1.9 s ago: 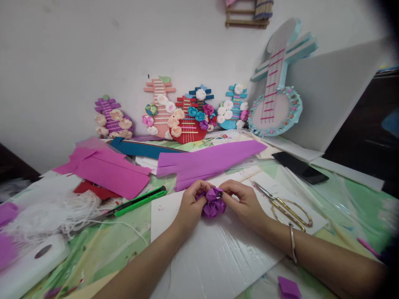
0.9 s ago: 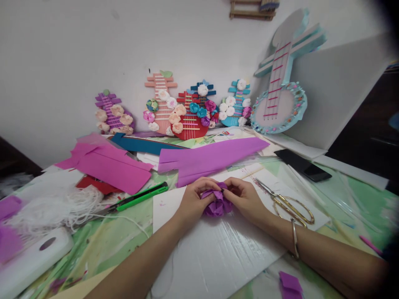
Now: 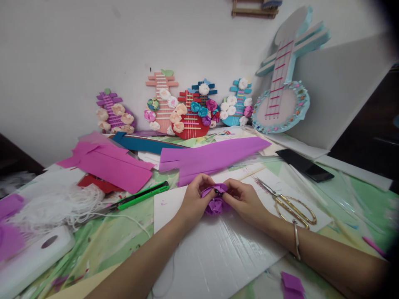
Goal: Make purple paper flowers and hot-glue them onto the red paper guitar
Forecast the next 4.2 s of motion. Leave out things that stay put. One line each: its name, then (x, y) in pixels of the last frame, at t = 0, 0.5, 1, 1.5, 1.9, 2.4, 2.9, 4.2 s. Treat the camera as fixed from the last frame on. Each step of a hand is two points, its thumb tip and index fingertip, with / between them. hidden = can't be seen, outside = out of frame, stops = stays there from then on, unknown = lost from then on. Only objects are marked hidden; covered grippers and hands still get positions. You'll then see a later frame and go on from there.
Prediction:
left hand: (219, 190)/(214, 186) (220, 191)/(217, 185) (215, 192)/(219, 191) (216, 192)/(219, 185) (217, 197)/(218, 194) (221, 199)/(220, 192) (217, 190)/(210, 188) (217, 194)/(219, 190)
right hand: (222, 193)/(220, 195) (220, 192)/(220, 195) (228, 195)/(232, 201) (224, 192)/(221, 195) (225, 194)/(226, 197) (230, 194)/(224, 197) (222, 192)/(222, 182) (228, 194)/(228, 197)

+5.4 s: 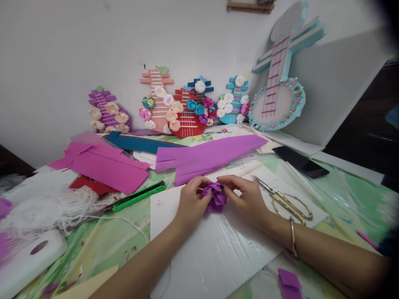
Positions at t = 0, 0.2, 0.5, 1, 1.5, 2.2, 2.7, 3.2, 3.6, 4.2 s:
left hand: (213, 190)/(215, 186) (213, 192)/(217, 188) (212, 190)/(214, 186) (207, 188)/(205, 181) (215, 193)/(213, 182) (212, 187)/(212, 184) (211, 185)/(214, 184) (208, 182)/(211, 185) (208, 184)/(211, 185) (214, 189)/(215, 185)
right hand: (226, 187)/(217, 181) (225, 187)/(219, 185) (228, 184)/(221, 188) (217, 193)/(212, 185) (220, 194)/(214, 182) (223, 196)/(215, 178) (220, 198)/(213, 181) (218, 197)/(216, 184) (219, 200)/(214, 186) (221, 187)/(219, 186)

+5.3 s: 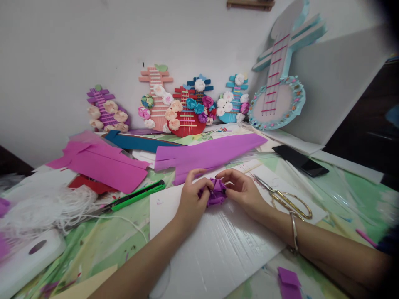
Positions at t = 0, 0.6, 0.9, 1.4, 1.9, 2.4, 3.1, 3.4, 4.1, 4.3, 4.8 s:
left hand: (204, 189)/(214, 192) (209, 190)/(221, 187) (215, 192)/(217, 188) (212, 188)/(212, 191) (215, 194)/(217, 191) (212, 193)/(216, 186) (212, 186)/(215, 186) (213, 188)/(216, 186) (211, 187)/(215, 186) (212, 189)/(218, 187) (211, 190)/(220, 181)
right hand: (225, 192)/(219, 179) (220, 183)/(221, 178) (220, 185)/(220, 180) (219, 186)/(218, 183) (221, 187)/(220, 182) (225, 183)/(221, 180) (222, 187)/(220, 177) (226, 188)/(220, 179) (216, 195)/(216, 178) (218, 191)/(214, 183) (218, 190)/(218, 184)

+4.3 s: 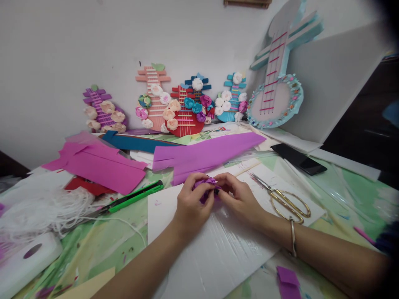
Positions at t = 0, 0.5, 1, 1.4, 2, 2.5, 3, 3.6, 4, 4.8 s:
purple paper flower: (211, 188) (210, 185) (214, 185) (213, 186) (214, 189) (215, 192) (216, 198) (214, 195) (217, 193) (219, 193)
right hand: (217, 191)/(213, 182) (216, 190)/(217, 183) (219, 191)/(217, 186) (222, 187)/(218, 190) (224, 189)/(218, 184) (223, 187)/(221, 185) (225, 188)/(217, 191) (217, 190)/(211, 185) (221, 189)/(215, 184) (223, 191)/(216, 188)

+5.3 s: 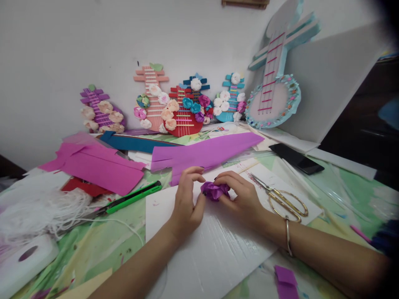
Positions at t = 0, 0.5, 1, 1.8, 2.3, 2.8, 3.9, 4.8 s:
left hand: (201, 191)/(207, 184) (205, 189)/(212, 178) (208, 187)/(213, 185) (207, 192)/(210, 194) (206, 188)/(213, 182) (209, 190)/(218, 184) (206, 187)/(212, 184) (212, 192)/(210, 190)

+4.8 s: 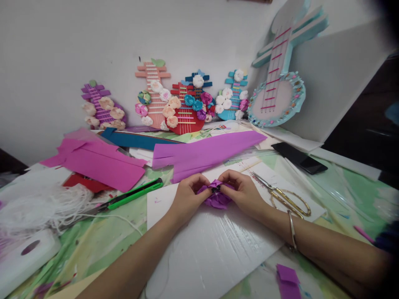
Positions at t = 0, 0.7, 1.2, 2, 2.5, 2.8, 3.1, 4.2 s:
purple paper flower: (216, 194) (218, 195) (215, 196) (220, 197) (219, 197) (208, 184) (212, 186) (210, 193)
left hand: (214, 190)/(212, 188) (210, 192)/(214, 193) (208, 191)/(213, 183) (207, 190)/(216, 189) (206, 190)/(214, 192) (200, 183)/(199, 182) (207, 188)/(203, 175) (208, 188)/(211, 184)
right hand: (221, 187)/(219, 185) (224, 191)/(224, 196) (223, 189)/(221, 196) (225, 193)/(215, 192) (221, 195)/(214, 192) (218, 191)/(217, 170) (221, 185)/(217, 175) (218, 189)/(215, 181)

